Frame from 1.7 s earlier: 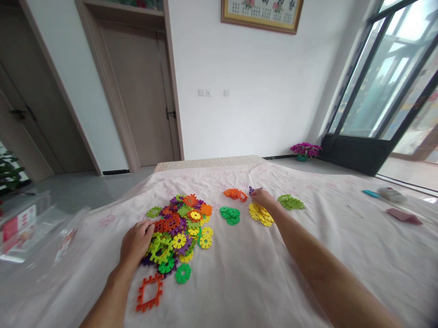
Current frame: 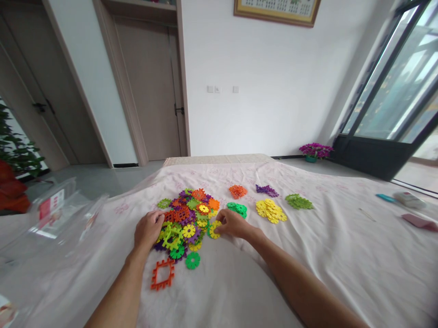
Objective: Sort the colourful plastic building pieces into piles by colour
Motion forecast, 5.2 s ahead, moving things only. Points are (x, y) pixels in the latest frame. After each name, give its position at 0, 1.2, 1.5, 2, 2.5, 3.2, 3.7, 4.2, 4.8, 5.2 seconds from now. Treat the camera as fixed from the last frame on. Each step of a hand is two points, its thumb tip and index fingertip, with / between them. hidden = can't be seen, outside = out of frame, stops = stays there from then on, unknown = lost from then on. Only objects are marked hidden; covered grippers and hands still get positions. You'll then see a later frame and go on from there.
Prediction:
yellow flower disc: (215, 230) (258, 193) (269, 200) (266, 202) hidden hidden hidden hidden hidden hidden
orange gear piece: (214, 205) (214, 205) (214, 205) (214, 205) (214, 203) (235, 189) (238, 189) (238, 189) (238, 189) hidden
green flower disc: hidden (217, 224) (217, 224) (217, 224) (217, 224) (217, 224) (217, 224) (216, 225) (221, 219) (239, 206)
right hand: (217, 232)/(218, 222) (261, 194)/(258, 192) (272, 196)/(270, 193) (236, 204)/(231, 201) (216, 209)/(215, 206) (239, 193)/(239, 188) (226, 207)/(223, 205) (217, 225)/(217, 220) (220, 221)/(218, 217) (237, 206)/(236, 206)

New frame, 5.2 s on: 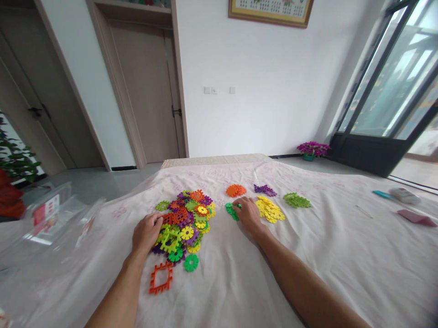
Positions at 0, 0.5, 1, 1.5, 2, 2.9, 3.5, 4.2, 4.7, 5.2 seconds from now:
yellow flower disc: (202, 210) (202, 210) (202, 214) (203, 215) (205, 217) (236, 196) (262, 199) (265, 202) hidden hidden
orange toothed square piece: hidden hidden hidden hidden (206, 220) (206, 220) (206, 220) (207, 219) (234, 195) (238, 194)
right hand: (235, 207)/(234, 206) (209, 216)/(205, 209) (204, 218)/(203, 218) (205, 220)/(203, 217) (209, 221)/(206, 219) (239, 196)/(236, 192) (264, 199)/(260, 194) (214, 224)/(208, 224) (240, 196)/(236, 196) (242, 200)/(237, 200)

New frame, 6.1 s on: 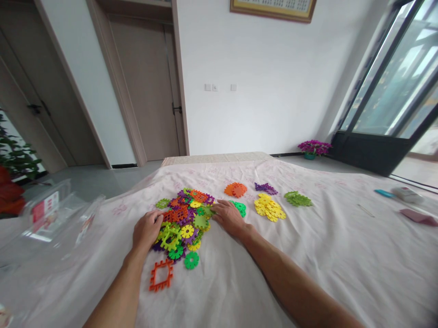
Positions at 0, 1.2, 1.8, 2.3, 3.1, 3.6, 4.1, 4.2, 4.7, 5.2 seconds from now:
lime green gear piece: (209, 210) (293, 196) (294, 197) (294, 197) (294, 197) hidden hidden hidden hidden hidden
lime green toothed square piece: (201, 220) (201, 220) (201, 220) (201, 222) (247, 189) (270, 192) (298, 196) stops
yellow flower disc: hidden hidden hidden hidden (202, 226) (202, 226) (202, 226) (202, 226) (203, 226) (216, 206)
right hand: (213, 216)/(209, 211) (291, 195)/(294, 190) (258, 195)/(258, 196) (205, 229)/(202, 218) (254, 190)/(251, 189) unknown

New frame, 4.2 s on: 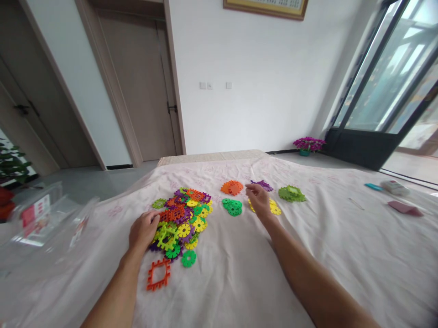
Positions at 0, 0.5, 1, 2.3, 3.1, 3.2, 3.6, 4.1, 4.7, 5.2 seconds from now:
yellow flower disc: (200, 223) (200, 224) (213, 204) (263, 201) hidden hidden hidden hidden hidden hidden
green flower disc: (198, 210) (198, 210) (198, 210) (199, 211) (224, 202) (235, 202) (232, 205) (232, 205) hidden hidden
yellow flower disc: (183, 230) (183, 230) (183, 230) (183, 230) (183, 230) (183, 230) (183, 230) (183, 230) (188, 233) (242, 194)
right hand: (248, 190)/(247, 188) (201, 235)/(198, 222) (219, 205)/(215, 203) (202, 232)/(200, 221) (227, 200)/(227, 206) (233, 198)/(233, 204) (238, 202)/(237, 200) (193, 238)/(187, 222) (190, 241)/(187, 235) (244, 190)/(240, 190)

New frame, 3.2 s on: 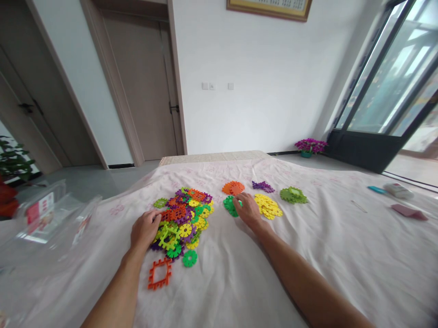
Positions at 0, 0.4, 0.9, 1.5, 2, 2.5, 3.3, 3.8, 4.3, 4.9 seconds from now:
yellow flower disc: (185, 230) (185, 230) (185, 230) (189, 233) (243, 195) (262, 200) (262, 200) hidden hidden hidden
purple toothed square piece: hidden hidden hidden hidden (189, 232) (189, 232) (190, 232) (196, 224) (256, 186) (260, 187)
right hand: (235, 199)/(235, 205) (239, 203)/(238, 201) (195, 238)/(188, 222) (191, 241)/(189, 235) (245, 191)/(242, 191) (264, 190)/(261, 189) (195, 239)/(191, 233) (203, 222)/(201, 222) (261, 190)/(257, 194) (267, 192)/(268, 184)

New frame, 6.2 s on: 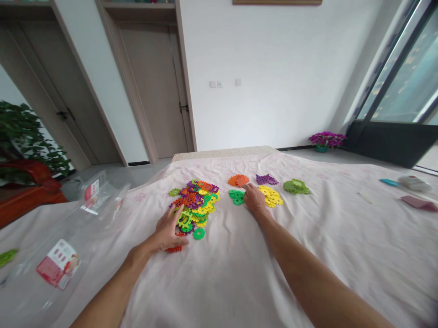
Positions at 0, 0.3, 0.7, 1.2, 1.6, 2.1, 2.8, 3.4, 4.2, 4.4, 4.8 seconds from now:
orange open square frame: (174, 247) (185, 238) (198, 227) stops
green flower disc: (198, 233) (202, 227) (207, 218) stops
green flower disc: hidden hidden hidden (210, 195) (210, 195) (210, 195) (228, 190) (235, 193) stops
yellow flower disc: hidden hidden hidden hidden hidden hidden (217, 194) (217, 194) (218, 193) (221, 194) (255, 184)
left hand: (188, 240)/(182, 206) (203, 231)/(192, 204) (207, 204)/(201, 191) (176, 201)/(175, 199) (177, 201)/(177, 199) stops
right hand: (247, 192)/(242, 187) (247, 192)/(242, 188) (247, 192)/(241, 188) (224, 197)/(218, 194) (225, 197)/(217, 190) (219, 199)/(215, 194) (232, 186)/(228, 183) (244, 185)/(240, 182) (218, 200)/(214, 199) (223, 194)/(219, 193) (259, 182)/(256, 179)

